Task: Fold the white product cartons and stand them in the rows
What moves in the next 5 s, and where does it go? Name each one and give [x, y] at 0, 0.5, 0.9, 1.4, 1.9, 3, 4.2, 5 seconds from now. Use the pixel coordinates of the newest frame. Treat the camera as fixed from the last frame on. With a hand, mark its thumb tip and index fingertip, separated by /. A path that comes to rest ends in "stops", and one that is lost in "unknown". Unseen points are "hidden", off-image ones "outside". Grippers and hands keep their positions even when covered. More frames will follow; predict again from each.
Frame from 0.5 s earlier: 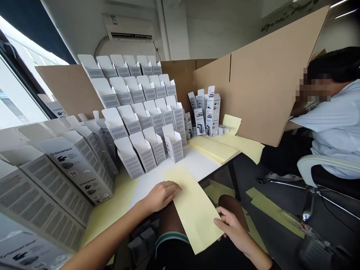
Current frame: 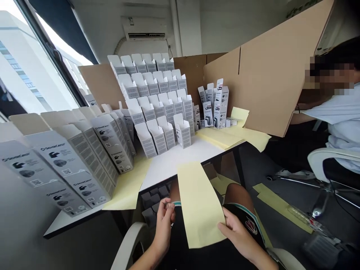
yellow sticker backing sheet: [200, 204] [184, 224] [163, 238] [131, 242] [198, 269] [174, 269] [169, 245] [182, 162]
left hand: [172, 201]/[176, 199] [176, 204]/[182, 196] [165, 211]/[172, 196] [159, 211]/[160, 188] [193, 246]/[199, 228] [185, 250]/[186, 250] [152, 205]/[157, 201] [178, 145]/[177, 145]
right hand: [215, 221]/[205, 204] [219, 238]/[204, 224] [194, 223]/[192, 223] [192, 205]/[187, 192] [205, 244]/[221, 250] [186, 247]/[209, 253] [195, 209]/[212, 217] [198, 143]/[199, 145]

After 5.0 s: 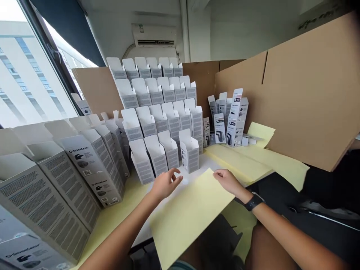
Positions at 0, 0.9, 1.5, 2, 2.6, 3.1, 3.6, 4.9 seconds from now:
yellow sticker backing sheet: [188, 214] [193, 178] [193, 178] [191, 174] [193, 182] [194, 176] hidden [176, 182]
white product carton: [190, 154] [189, 152] [194, 164] [194, 153] [184, 149] [182, 146] stops
left hand: [182, 177]/[180, 175] [185, 175]/[188, 170] [186, 181]/[190, 173] [186, 178]/[187, 172] [193, 191]/[192, 187] [194, 191]/[193, 187] [192, 192]/[194, 190] [183, 174]/[185, 174]
right hand: [208, 172]/[210, 174] [192, 159]/[189, 149] [193, 158]/[195, 147] [196, 157]/[203, 141] [186, 156]/[191, 139] [185, 151]/[193, 137] [109, 148]/[98, 132] unknown

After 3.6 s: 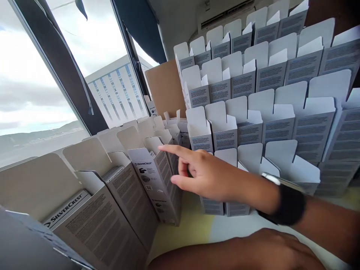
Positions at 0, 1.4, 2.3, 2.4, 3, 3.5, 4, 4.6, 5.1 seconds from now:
white product carton: [155, 174] hidden outside outside outside outside outside outside outside
left hand: outside [311, 258]/[315, 260] outside/[336, 243] outside/[323, 232] outside outside outside outside outside

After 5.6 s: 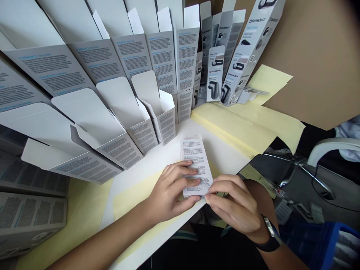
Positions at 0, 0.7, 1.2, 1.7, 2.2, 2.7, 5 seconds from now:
white product carton: [196, 167] [198, 167] [197, 166] [196, 168] [200, 167] [206, 164] [177, 106]
white product carton: [30, 222] [30, 222] [30, 222] [30, 222] [30, 222] [30, 222] outside
left hand: [202, 201]/[201, 184] [195, 199]/[200, 193] [201, 201]/[200, 192] [203, 211]/[198, 172] [197, 202]/[189, 158] [187, 194]/[195, 169] unknown
right hand: [212, 196]/[206, 198] [214, 198]/[209, 196] [203, 191]/[202, 191] [208, 192]/[206, 182] [215, 178]/[213, 158] [211, 177]/[217, 144] [25, 229]/outside

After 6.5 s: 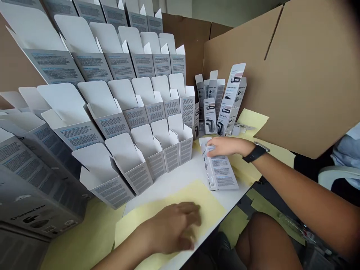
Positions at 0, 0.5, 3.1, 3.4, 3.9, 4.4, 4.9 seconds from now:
yellow sticker backing sheet: [169, 221] [169, 230] [182, 244] [194, 233] [205, 249] [200, 243] [208, 219]
white product carton: [218, 167] [216, 174] stops
left hand: [196, 252]/[202, 230] [172, 216]/[180, 196] [195, 224]/[197, 210] [193, 230]/[196, 206] outside/[216, 229] [203, 229]/[203, 223] [198, 234]/[207, 239]
right hand: [209, 156]/[209, 154] [209, 235]/[189, 215] [204, 238]/[205, 257] [214, 233]/[210, 241] [225, 261]/outside [219, 255]/[227, 269] [235, 238]/[237, 253]

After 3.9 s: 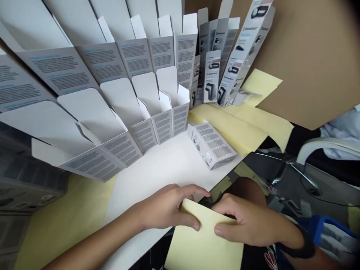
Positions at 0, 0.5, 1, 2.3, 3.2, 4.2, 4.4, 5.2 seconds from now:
yellow sticker backing sheet: [205, 244] [200, 235] [223, 223] [200, 226] [182, 208] [187, 209] [192, 210] [192, 205]
left hand: [205, 237]/[209, 198] [197, 200]/[197, 194] [193, 211]/[203, 216] [181, 204]/[172, 214] [186, 189]/[183, 200] [195, 196]/[197, 178] [191, 183]/[199, 173] [217, 169]/[222, 152]
right hand: [217, 227]/[230, 233] [212, 225]/[218, 233] [235, 213]/[232, 223] [213, 214]/[207, 221] [196, 186]/[192, 178] [258, 155]/[254, 157] [256, 157]/[252, 151] [239, 163]/[234, 162]

